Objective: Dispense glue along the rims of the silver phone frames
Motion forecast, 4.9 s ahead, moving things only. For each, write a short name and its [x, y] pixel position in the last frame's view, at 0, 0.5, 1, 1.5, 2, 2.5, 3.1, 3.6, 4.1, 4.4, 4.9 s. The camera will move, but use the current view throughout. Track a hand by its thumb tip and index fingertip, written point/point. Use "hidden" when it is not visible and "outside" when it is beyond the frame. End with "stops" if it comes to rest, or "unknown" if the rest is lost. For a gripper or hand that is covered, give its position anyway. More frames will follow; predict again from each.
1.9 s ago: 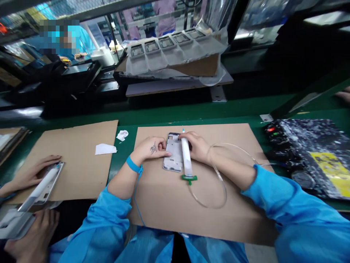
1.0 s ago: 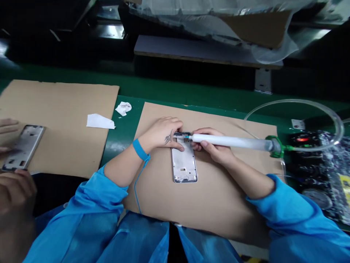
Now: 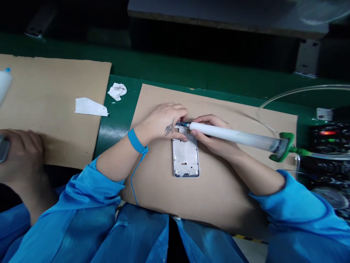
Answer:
white glue syringe with green clip: [234, 136] [234, 136] [235, 136] [237, 135] [241, 134] [244, 134] [247, 134] [247, 134] [245, 133] [243, 133] [242, 134]

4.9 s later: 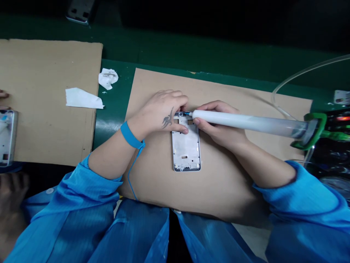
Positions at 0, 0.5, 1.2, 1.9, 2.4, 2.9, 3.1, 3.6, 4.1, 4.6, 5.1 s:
white glue syringe with green clip: [250, 123] [254, 123] [237, 135] [215, 125] [131, 54] [151, 47] [214, 61] [223, 141] [237, 135] [256, 128] [252, 130]
silver phone frame: [186, 142] [186, 142] [184, 124] [304, 54] stops
silver phone frame: [80, 10] [80, 10] [80, 10] [80, 10] [71, 1] [116, 29] [160, 38] [199, 166] [194, 150] [188, 146] [184, 145]
left hand: [189, 136]/[181, 114] [190, 137]/[182, 114] [182, 93]/[176, 84] [177, 97]/[168, 72] [177, 108]/[172, 84] [178, 110]/[176, 92] [179, 110]/[181, 90] [177, 125]/[180, 93] [183, 135]/[181, 112] [192, 133]/[186, 116] [196, 131]/[186, 116]
right hand: [192, 120]/[197, 113] [192, 119]/[198, 113] [197, 125]/[196, 106] [197, 113]/[195, 98] [116, 47]/[110, 22] [138, 37]/[150, 18] [186, 56]/[206, 34] [193, 134]/[190, 114] unknown

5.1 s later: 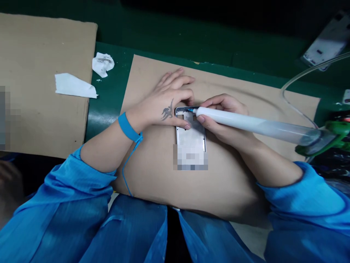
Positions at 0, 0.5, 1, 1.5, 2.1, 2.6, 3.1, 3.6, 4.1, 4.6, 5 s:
left hand: [199, 126]/[189, 109] [193, 131]/[192, 109] [190, 129]/[191, 109] [192, 129]/[191, 109] [190, 129]/[196, 109] [191, 130]/[193, 109] [190, 131]/[194, 110] [192, 131]/[194, 110] [188, 130]/[191, 109] stops

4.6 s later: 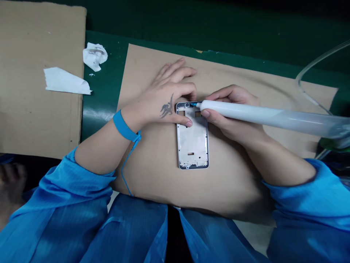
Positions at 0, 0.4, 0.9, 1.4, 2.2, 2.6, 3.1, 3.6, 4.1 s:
white glue syringe with green clip: [271, 117] [273, 117] [292, 113] [238, 65] [197, 29] [197, 27] [206, 33] [209, 19] hidden
silver phone frame: hidden hidden hidden outside outside outside [193, 13] outside [192, 113]
left hand: [190, 127]/[191, 104] [190, 125]/[193, 105] [196, 125]/[196, 88] [177, 77]/[179, 51] [181, 95]/[180, 69] [180, 94]/[181, 69] [181, 95]/[181, 70] [178, 85]/[174, 68] [186, 101]/[179, 68]
right hand: [197, 113]/[206, 104] [199, 109]/[207, 104] [223, 110]/[223, 107] unknown

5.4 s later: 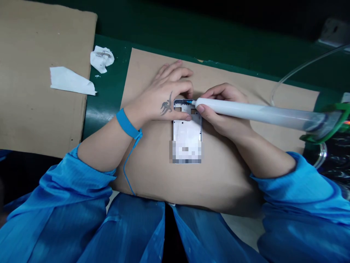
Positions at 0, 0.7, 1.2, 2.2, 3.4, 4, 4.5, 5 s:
white glue syringe with green clip: [260, 113] [262, 113] [262, 112] [259, 108] [258, 105] [254, 107] [256, 106] [226, 94]
silver phone frame: [187, 131] [187, 131] [188, 131] [188, 130] [188, 130] [189, 130] [188, 130] [207, 94]
left hand: [190, 121]/[190, 104] [192, 121]/[190, 104] [193, 121]/[191, 103] [192, 120]/[191, 104] [192, 118]/[192, 105] [191, 121]/[192, 105] [193, 121]/[191, 106] [182, 72]/[177, 63]
right hand: [194, 106]/[202, 101] [193, 107]/[203, 103] [193, 106]/[202, 104] [194, 107]/[207, 103] [199, 103]/[209, 99] stops

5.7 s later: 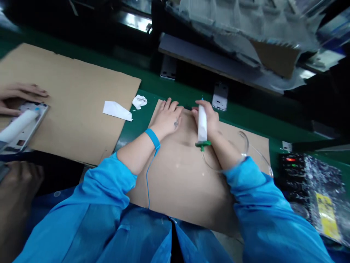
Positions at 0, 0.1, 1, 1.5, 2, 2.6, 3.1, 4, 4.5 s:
white glue syringe with green clip: [202, 124] [186, 103] [207, 105] [257, 154] [217, 160] [263, 139] [247, 148] [244, 149] [244, 149]
silver phone frame: [168, 68] [168, 68] [212, 92] [185, 141] [189, 122] [196, 152] [200, 156] stops
left hand: [180, 117]/[181, 108] [180, 119]/[180, 108] [180, 117]/[181, 107] [189, 135]/[186, 115] [182, 122]/[177, 111] [196, 151]/[191, 132] [197, 148]/[192, 136] [197, 148]/[192, 136] [195, 145]/[192, 136]
right hand: [190, 112]/[192, 103] [176, 96]/[181, 82] [206, 106]/[221, 95] [235, 140]/[224, 129] [202, 145]/[205, 132] [219, 135]/[210, 130] [205, 137]/[208, 136] [200, 138]/[206, 137] [199, 138]/[206, 137]

